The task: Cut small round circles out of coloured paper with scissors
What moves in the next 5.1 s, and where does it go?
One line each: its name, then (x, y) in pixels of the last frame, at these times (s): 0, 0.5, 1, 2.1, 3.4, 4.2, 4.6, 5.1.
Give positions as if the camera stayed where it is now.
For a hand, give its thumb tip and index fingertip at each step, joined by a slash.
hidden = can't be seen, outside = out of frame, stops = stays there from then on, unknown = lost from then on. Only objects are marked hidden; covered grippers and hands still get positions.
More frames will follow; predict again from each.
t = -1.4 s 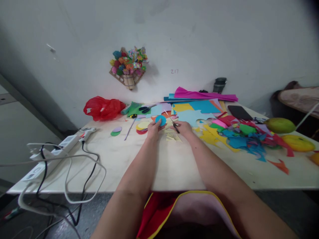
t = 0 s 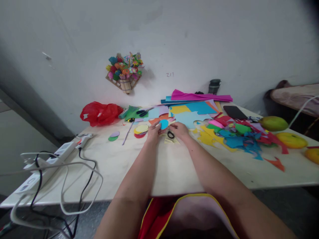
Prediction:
blue paper circle template: (163, 124) (164, 125) (166, 126) (169, 124) (170, 124) (175, 126) (178, 123) (173, 125)
pale yellow paper circle: hidden hidden (167, 124) (142, 126) stops
pale yellow paper piece: hidden hidden hidden (162, 129) (163, 128) (165, 120) (165, 121) (169, 125)
left hand: (163, 122)/(161, 120) (162, 123)/(161, 121) (165, 123)/(164, 122) (144, 126)/(142, 123) (161, 132)/(160, 132) (163, 123)/(160, 123) (165, 124)/(160, 126) (170, 130)/(165, 130)
right hand: (169, 127)/(169, 128) (166, 129)/(166, 127) (168, 129)/(165, 122) (172, 127)/(169, 123) (169, 132)/(169, 126) (176, 123)/(176, 120) (179, 118)/(180, 120) (172, 121)/(176, 121)

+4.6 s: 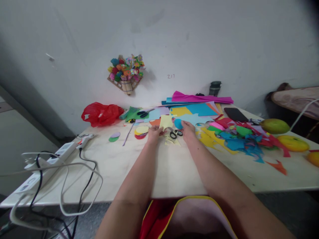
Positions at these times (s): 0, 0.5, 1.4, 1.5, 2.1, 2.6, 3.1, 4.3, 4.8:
blue paper circle template: (178, 124) (174, 127) (169, 126) (169, 126) (169, 127) (169, 126) (169, 127) (168, 128) (161, 125)
pale yellow paper piece: (166, 122) (170, 127) (168, 125) (168, 126) (169, 126) (169, 126) (169, 128) (169, 129) (161, 125)
left hand: (165, 126)/(161, 127) (171, 131)/(165, 131) (169, 126)/(168, 129) (169, 126)/(168, 129) (171, 127)/(170, 130) (171, 128)/(168, 132) (170, 128)/(167, 131) (170, 127)/(169, 129) (164, 124)/(162, 126)
right hand: (179, 119)/(181, 122) (173, 122)/(176, 123) (169, 122)/(171, 126) (168, 125)/(171, 127) (169, 125)/(174, 128) (169, 125)/(175, 129) (170, 126)/(176, 130) (168, 124)/(173, 129) (174, 130)/(174, 130)

